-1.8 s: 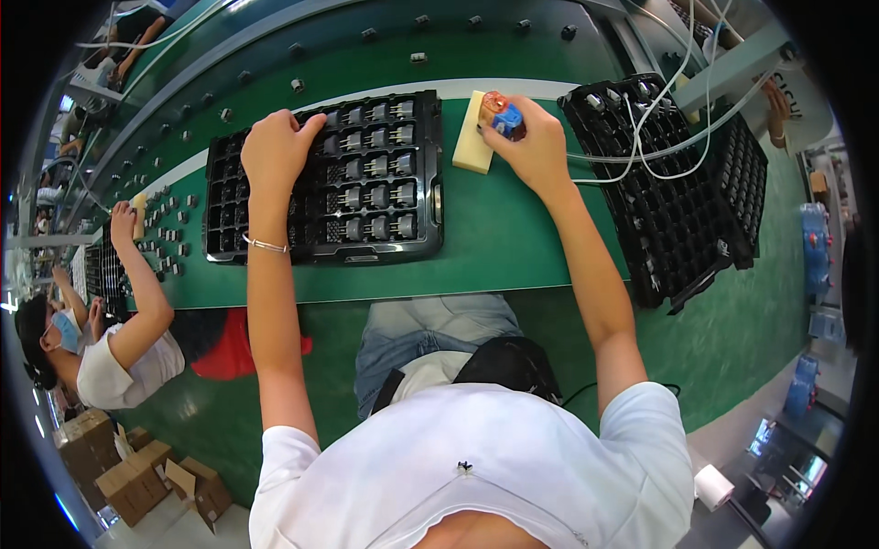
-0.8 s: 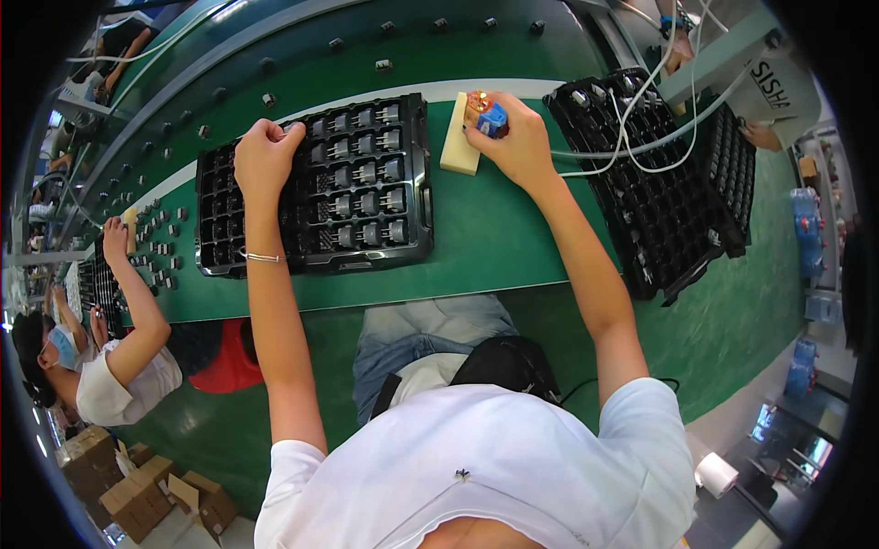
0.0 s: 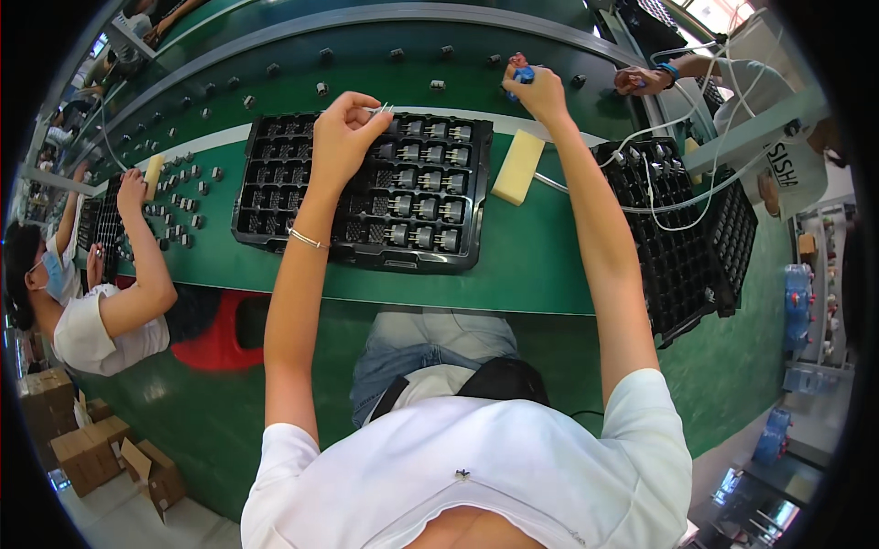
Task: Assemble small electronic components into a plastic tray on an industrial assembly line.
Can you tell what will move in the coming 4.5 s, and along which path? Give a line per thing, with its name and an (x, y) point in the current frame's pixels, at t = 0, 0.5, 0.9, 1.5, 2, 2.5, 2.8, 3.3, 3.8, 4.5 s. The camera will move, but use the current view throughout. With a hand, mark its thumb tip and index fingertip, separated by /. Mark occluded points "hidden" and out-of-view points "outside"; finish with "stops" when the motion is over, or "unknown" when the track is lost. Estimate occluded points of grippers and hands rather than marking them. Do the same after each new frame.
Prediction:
blue and amber plug tester with cable: (521, 73) (525, 160) (517, 172) (540, 155) (537, 156) (536, 105) (528, 78) (518, 143) (546, 152) (538, 155)
small grey two-pin plug component: (379, 113) (486, 175) (491, 190) hidden hidden hidden hidden (529, 97) stops
small grey two-pin plug component: hidden hidden hidden hidden (367, 140) (432, 153) (442, 156) (474, 161) (514, 156) hidden
left hand: (385, 114)/(379, 111) (483, 187)/(463, 168) (490, 203)/(470, 174) (392, 145)/(357, 153) (383, 144)/(358, 148) (439, 158)/(442, 147) (446, 160)/(452, 153) (478, 176)/(469, 154) (426, 204)/(388, 200) (390, 232)/(366, 233)
right hand: (504, 84)/(517, 83) (509, 165)/(494, 134) (511, 179)/(488, 159) (521, 166)/(541, 144) (519, 167)/(537, 144) (516, 115)/(529, 106) (515, 86)/(527, 82) (500, 144)/(492, 128) (542, 152)/(530, 138) (520, 164)/(538, 147)

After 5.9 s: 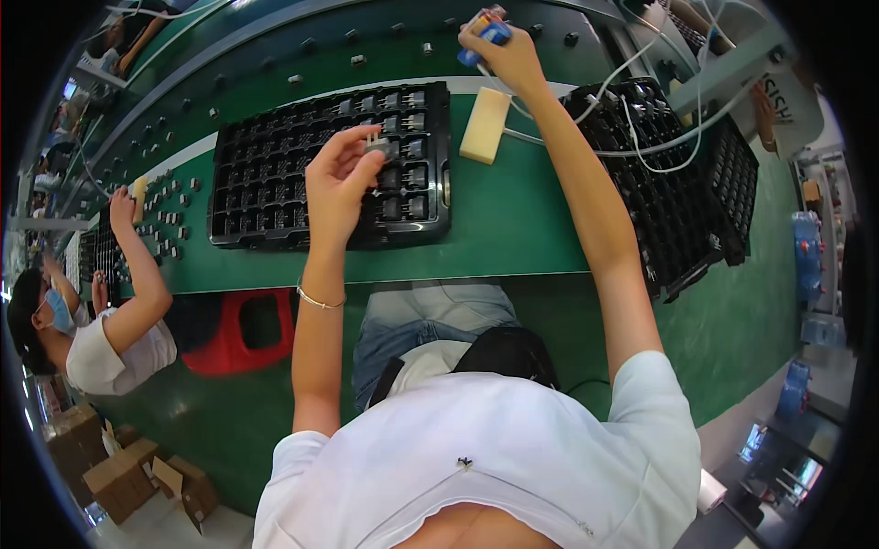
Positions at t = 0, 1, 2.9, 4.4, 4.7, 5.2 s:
blue and amber plug tester with cable: (483, 37) (525, 99) (514, 28) (506, 108) stops
small grey two-pin plug component: (378, 147) hidden hidden (461, 47) stops
left hand: (380, 154)/(376, 131) (380, 133)/(340, 136) (407, 124)/(400, 110) (405, 120)/(361, 127) (391, 117)/(363, 130) (415, 132)/(404, 123)
right hand: (463, 40)/(469, 41) (508, 101)/(509, 93) (496, 37)/(511, 31) (490, 122)/(505, 95) stops

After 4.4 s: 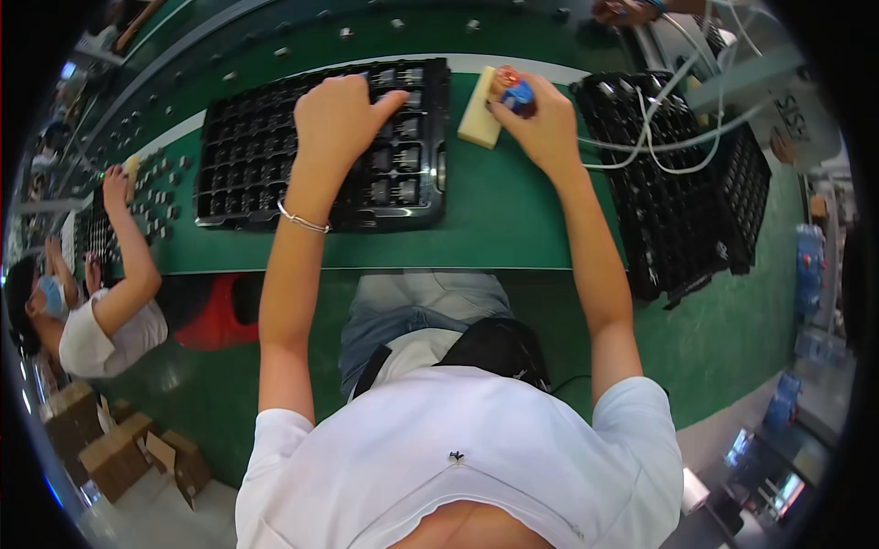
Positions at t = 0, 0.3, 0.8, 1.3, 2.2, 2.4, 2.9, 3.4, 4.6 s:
blue and amber plug tester with cable: (512, 91) (511, 92) (509, 90) (527, 16) (468, 93) (463, 107) (464, 118) (528, 90) (514, 92)
small grey two-pin plug component: hidden hidden (403, 101) (398, 96) (416, 120) (421, 128) (424, 141) hidden hidden
left hand: (403, 98)/(357, 103) (388, 94)/(358, 108) (412, 112)/(401, 101) (407, 103)/(406, 103) (432, 134)/(414, 115) (443, 141)/(417, 121) (439, 154)/(415, 135) (380, 192)/(342, 202) (392, 139)/(374, 123)
right hand: (494, 105)/(512, 77) (492, 106)/(510, 82) (490, 104)/(509, 77) (510, 23)/(531, 20) (451, 97)/(440, 87) (454, 105)/(438, 101) (456, 129)/(436, 116) (502, 97)/(522, 79) (494, 103)/(510, 84)

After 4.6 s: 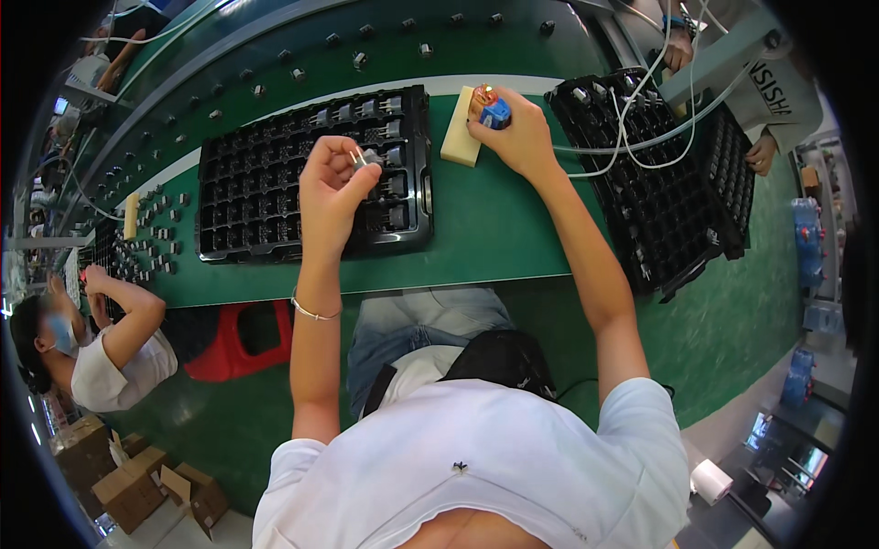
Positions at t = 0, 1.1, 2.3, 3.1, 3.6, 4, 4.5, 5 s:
blue and amber plug tester with cable: (490, 108) (445, 136) (488, 108) (495, 107) (487, 108) (486, 109) (509, 92) (484, 105)
small grey two-pin plug component: (367, 159) (408, 171) hidden hidden hidden hidden hidden hidden
left hand: (377, 167)/(359, 153) (416, 186)/(399, 162) (352, 155)/(322, 172) (380, 163)/(363, 157) (382, 166)/(367, 161) stops
right hand: (472, 121)/(486, 100) (426, 144)/(420, 123) (469, 122)/(486, 99) (475, 121)/(492, 100) (471, 123)/(488, 104) (471, 123)/(486, 103) (491, 101)/(506, 99) (471, 126)/(491, 109)

